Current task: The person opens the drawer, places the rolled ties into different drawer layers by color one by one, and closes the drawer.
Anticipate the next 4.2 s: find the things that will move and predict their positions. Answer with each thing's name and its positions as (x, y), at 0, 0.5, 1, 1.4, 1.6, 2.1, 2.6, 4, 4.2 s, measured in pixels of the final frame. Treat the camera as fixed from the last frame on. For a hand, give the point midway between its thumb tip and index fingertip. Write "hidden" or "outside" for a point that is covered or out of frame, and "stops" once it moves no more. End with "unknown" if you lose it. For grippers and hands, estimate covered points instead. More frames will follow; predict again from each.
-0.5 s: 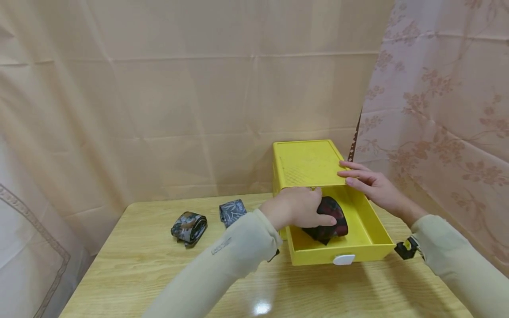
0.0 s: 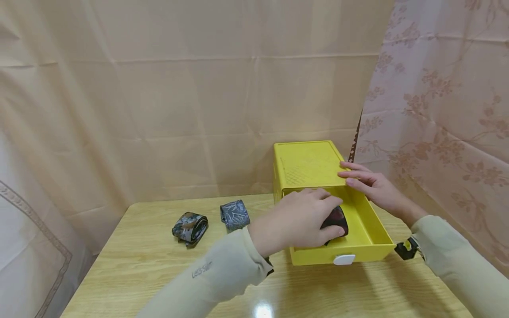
left hand: (343, 217) (387, 294) (379, 301) (369, 277) (364, 269) (362, 274) (355, 264) stops

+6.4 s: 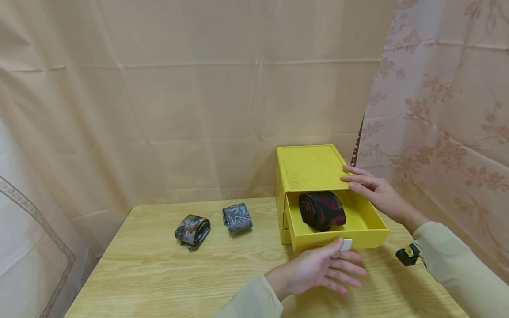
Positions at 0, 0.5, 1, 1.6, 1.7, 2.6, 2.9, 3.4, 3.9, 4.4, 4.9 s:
dark red patterned rolled tie: (322, 210) (320, 207) (319, 205) (318, 203) (317, 202) (315, 197) (314, 195) hidden hidden hidden hidden
yellow drawer with white handle: (336, 228) (335, 224) (333, 222) (332, 219) (331, 218) (328, 211) (327, 208) (326, 204) (324, 203) stops
left hand: (355, 249) (352, 243) (347, 239) (345, 235) (345, 234) (339, 220) (338, 218) (336, 214) (335, 211) (335, 208) (334, 206)

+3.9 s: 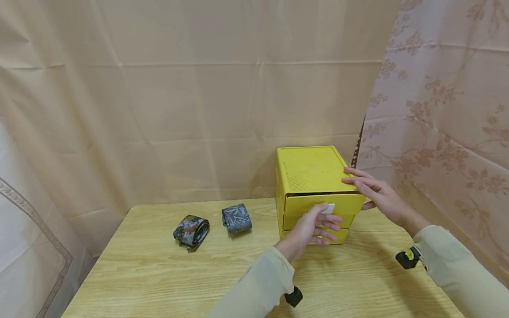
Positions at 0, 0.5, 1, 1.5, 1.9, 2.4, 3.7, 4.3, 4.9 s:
left hand: (336, 213) (336, 210) (335, 208) (335, 207) (335, 207) (335, 208) (328, 227) stops

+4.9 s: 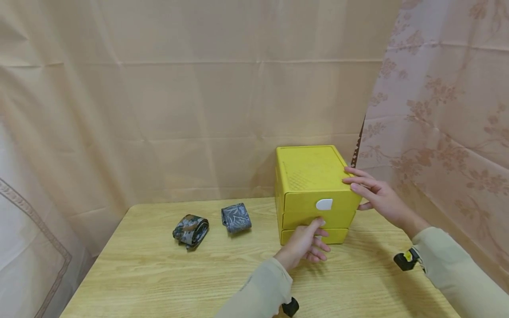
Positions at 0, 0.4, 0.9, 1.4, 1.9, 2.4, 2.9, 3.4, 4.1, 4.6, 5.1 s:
yellow drawer with white handle: (319, 220) (319, 221) (319, 224) (320, 226) (322, 229) (323, 231) (323, 230) (323, 231) (325, 235) (327, 239) (329, 243)
left hand: (327, 229) (328, 230) (328, 232) (329, 235) (332, 245) (332, 250) (331, 251) (331, 251) (332, 259) (337, 269) (339, 278)

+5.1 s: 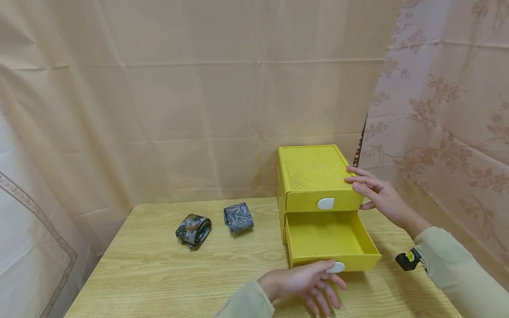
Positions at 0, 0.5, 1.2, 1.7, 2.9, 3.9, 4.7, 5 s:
left hand: (341, 277) (343, 288) (341, 288) (340, 288) (302, 306) (248, 217) (229, 209) (232, 209)

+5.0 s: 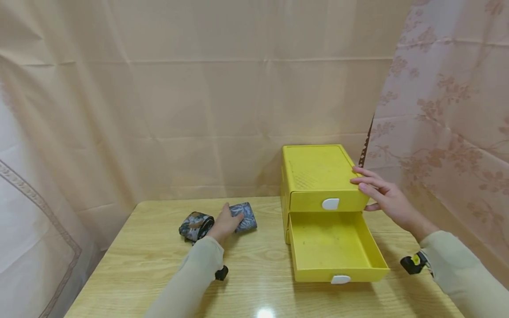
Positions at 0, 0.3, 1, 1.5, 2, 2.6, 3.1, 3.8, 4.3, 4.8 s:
left hand: (235, 207) (239, 207) (241, 211) (244, 212) (245, 213) (244, 213) (244, 214) stops

